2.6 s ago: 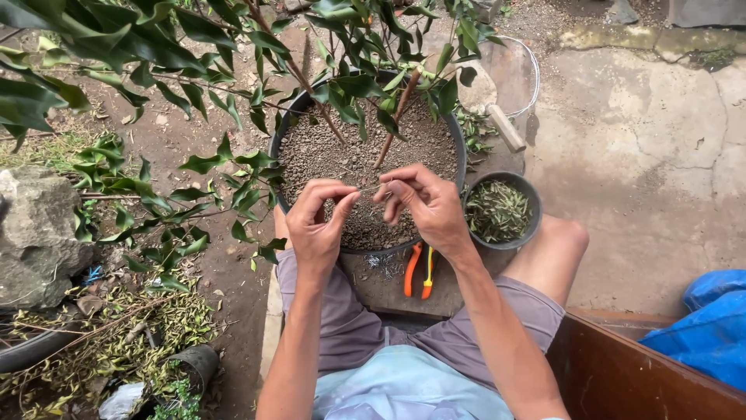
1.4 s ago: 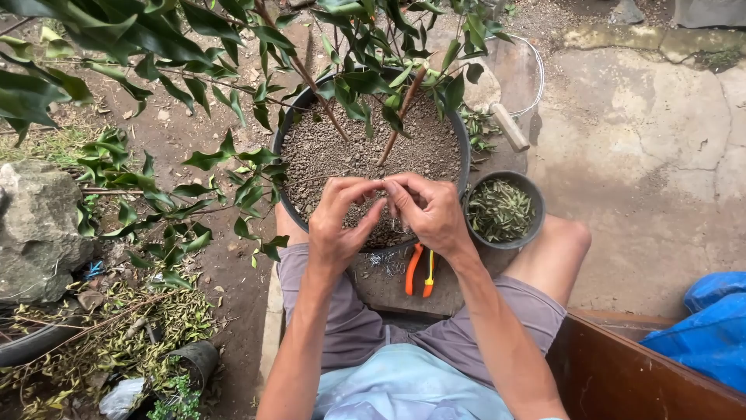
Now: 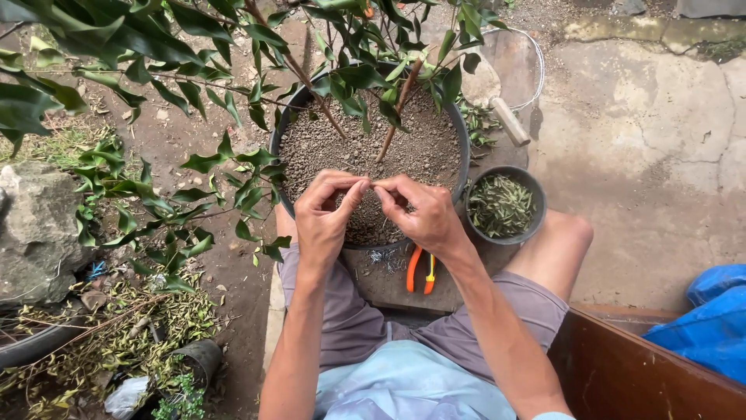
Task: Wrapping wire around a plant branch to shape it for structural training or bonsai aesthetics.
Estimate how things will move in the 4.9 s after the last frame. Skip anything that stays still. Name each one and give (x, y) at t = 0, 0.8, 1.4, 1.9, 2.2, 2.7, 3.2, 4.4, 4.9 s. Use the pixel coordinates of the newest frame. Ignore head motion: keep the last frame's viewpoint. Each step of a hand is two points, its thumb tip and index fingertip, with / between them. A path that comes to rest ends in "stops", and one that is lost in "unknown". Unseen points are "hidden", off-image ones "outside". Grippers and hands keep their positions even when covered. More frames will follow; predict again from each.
short thin wire: (371, 183) (362, 197) (369, 196) (367, 191) (376, 192) (364, 194) (364, 189) (373, 189) (377, 194)
left hand: (366, 183)/(365, 186) (350, 188)/(358, 193) (360, 200)/(364, 200) (358, 190)/(360, 191) (372, 195)/(369, 192) (357, 191)/(357, 191) (350, 193)/(351, 194) (360, 187)/(363, 186) (371, 193)/(374, 191)

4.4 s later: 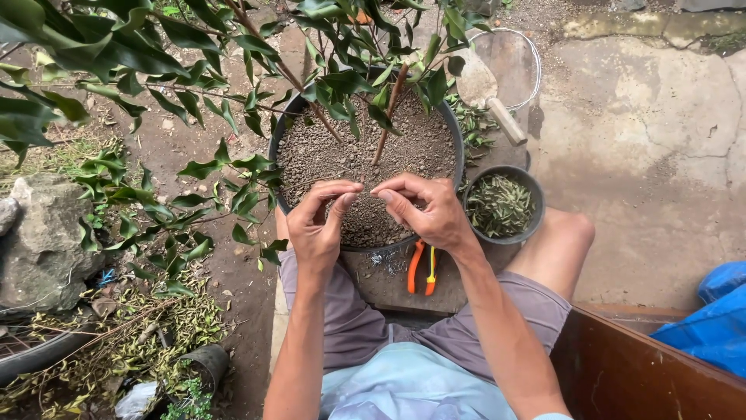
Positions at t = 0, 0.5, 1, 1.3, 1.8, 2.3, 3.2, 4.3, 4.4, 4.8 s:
short thin wire: (366, 191) (370, 196) (359, 190) (361, 192) (365, 194) (368, 197) (372, 206) (352, 193) (352, 195) (356, 196)
left hand: (354, 190)/(356, 189) (364, 195)/(367, 193) (342, 191)/(346, 190) (356, 194)/(352, 190) (361, 195)/(357, 192) (360, 196)/(361, 191) (368, 214)/(370, 207) (339, 195)/(339, 190) (343, 196)/(342, 192) (352, 197)/(346, 194)
right hand: (384, 191)/(372, 193) (383, 190)/(370, 194) (376, 192)/(369, 191) (375, 196)/(368, 195) (375, 202)/(369, 198) (374, 202)/(368, 200) (373, 196)/(371, 204) (373, 192)/(363, 186) (370, 199)/(363, 189) (373, 199)/(367, 196)

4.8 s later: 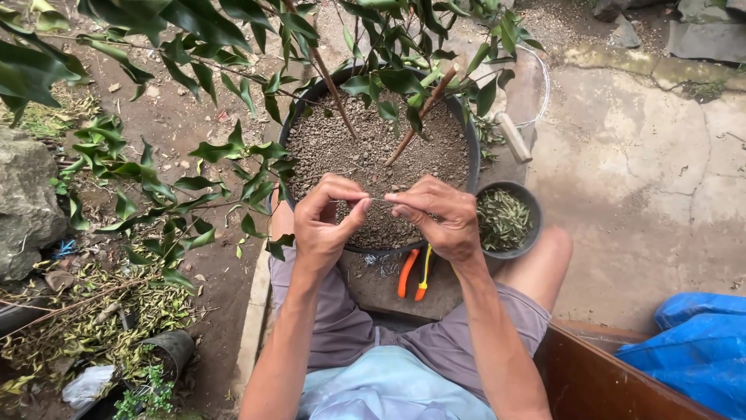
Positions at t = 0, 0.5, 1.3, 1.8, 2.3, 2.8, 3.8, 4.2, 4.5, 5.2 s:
right hand: (396, 205)/(390, 200) (402, 200)/(395, 198) (404, 196)/(399, 188) (394, 196)/(395, 190) (397, 199)/(396, 194) (402, 197)/(398, 193) (392, 203)/(388, 195) (389, 205)/(380, 195) (391, 205)/(378, 197) (390, 198)/(376, 189)

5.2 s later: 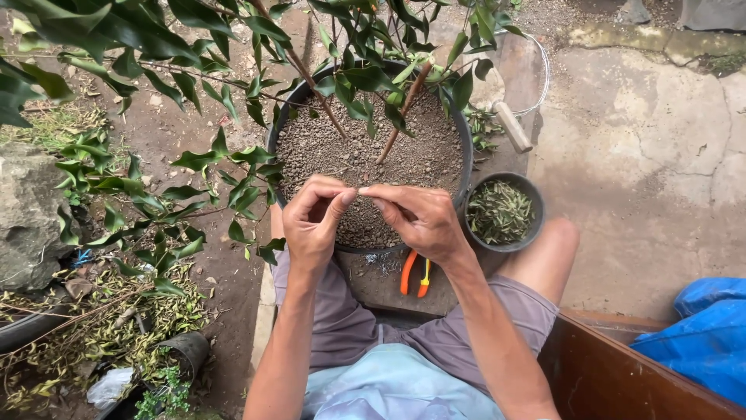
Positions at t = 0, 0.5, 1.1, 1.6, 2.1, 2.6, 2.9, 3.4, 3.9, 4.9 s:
left hand: (353, 191)/(351, 194) (352, 189)/(350, 198) (365, 196)/(357, 192) (352, 190)/(358, 193) (361, 195)/(354, 187) (349, 187)/(355, 187) (341, 185)/(351, 193) (346, 186)/(346, 183) (319, 186)/(325, 186) (361, 200)/(358, 195)

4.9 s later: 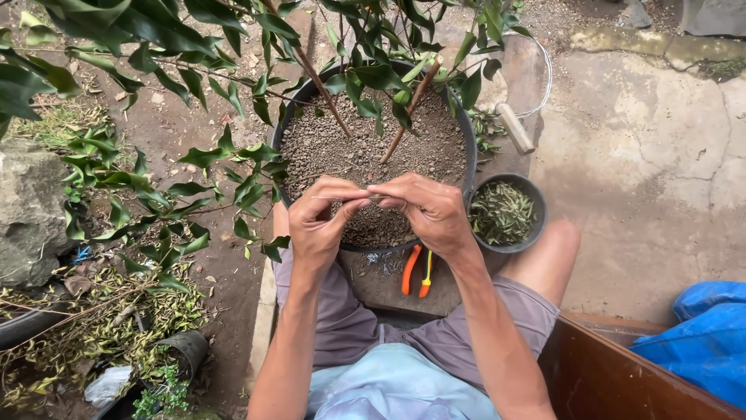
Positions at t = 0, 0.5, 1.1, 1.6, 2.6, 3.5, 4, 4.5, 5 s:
short thin wire: (372, 197) (371, 201) (352, 203) (356, 205) (367, 199) (370, 196) (372, 194) (381, 207) (381, 192)
left hand: (367, 199)/(365, 193) (372, 200)/(370, 192) (368, 199)/(365, 198) (370, 205)/(370, 204) (365, 198)/(359, 195) (348, 194)/(349, 186) (361, 193)/(361, 188) (376, 204)/(378, 203) (376, 192)/(380, 187)
right hand: (381, 199)/(371, 194) (387, 195)/(371, 190) (379, 201)/(375, 201) (385, 202)/(375, 205) (385, 205)/(380, 208) (387, 199)/(380, 199) (386, 198)/(378, 194) (384, 212)/(384, 213) (387, 201)/(387, 198)

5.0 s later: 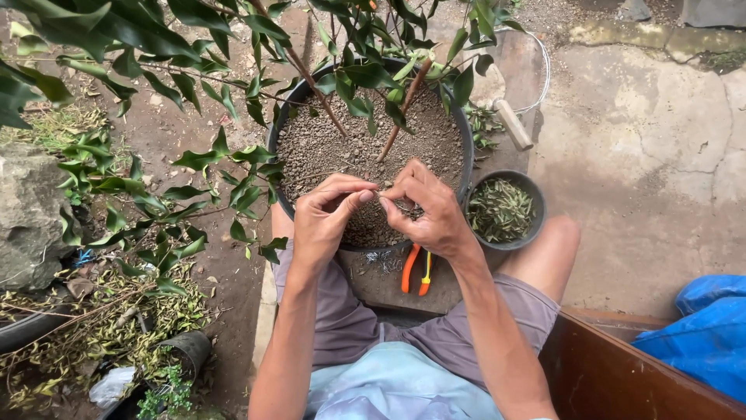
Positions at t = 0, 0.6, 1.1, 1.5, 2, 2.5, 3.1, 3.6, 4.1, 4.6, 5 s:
short thin wire: (377, 192) (371, 190) (370, 191) (369, 197) (347, 204) (348, 204) (373, 215) (377, 209) (370, 199) (366, 189) (357, 195)
left hand: (372, 193)/(375, 187) (357, 178)/(372, 187) (363, 192)/(370, 188) (361, 199)/(366, 191) (361, 202)/(369, 196) (368, 206)/(375, 203) (368, 207)/(373, 212) (376, 207)/(371, 202) (356, 191)/(362, 198) (352, 189)/(355, 193) (374, 201)/(368, 192)
right hand: (383, 202)/(382, 199) (380, 194)/(381, 197) (376, 194)/(375, 205) (377, 201)/(378, 221) (381, 200)/(375, 213) (380, 206)/(381, 222) (379, 214)/(384, 233) (378, 209)/(386, 230) (378, 201)/(383, 222) (386, 187)/(380, 191) (384, 189)/(378, 188)

